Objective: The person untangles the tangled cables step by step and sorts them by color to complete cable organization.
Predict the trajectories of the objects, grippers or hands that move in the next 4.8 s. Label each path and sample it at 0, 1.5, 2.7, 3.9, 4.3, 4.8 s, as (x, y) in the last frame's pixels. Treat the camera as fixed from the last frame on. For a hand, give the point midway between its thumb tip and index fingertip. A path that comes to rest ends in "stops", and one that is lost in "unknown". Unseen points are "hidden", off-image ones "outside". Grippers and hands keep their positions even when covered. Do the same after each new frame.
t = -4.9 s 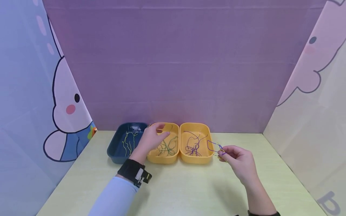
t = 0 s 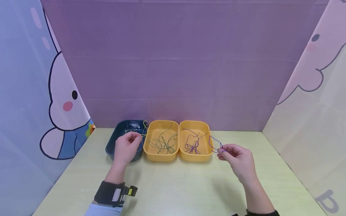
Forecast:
thin purple cable: (216, 145) (215, 145) (215, 145) (215, 145) (212, 141) (205, 131)
thin yellow cable: (144, 131) (130, 138) (132, 135) hidden hidden hidden
left hand: (141, 134) (126, 137) (137, 126) (141, 143) stops
right hand: (215, 147) (215, 147) (215, 147) (214, 148) (211, 144) (206, 133)

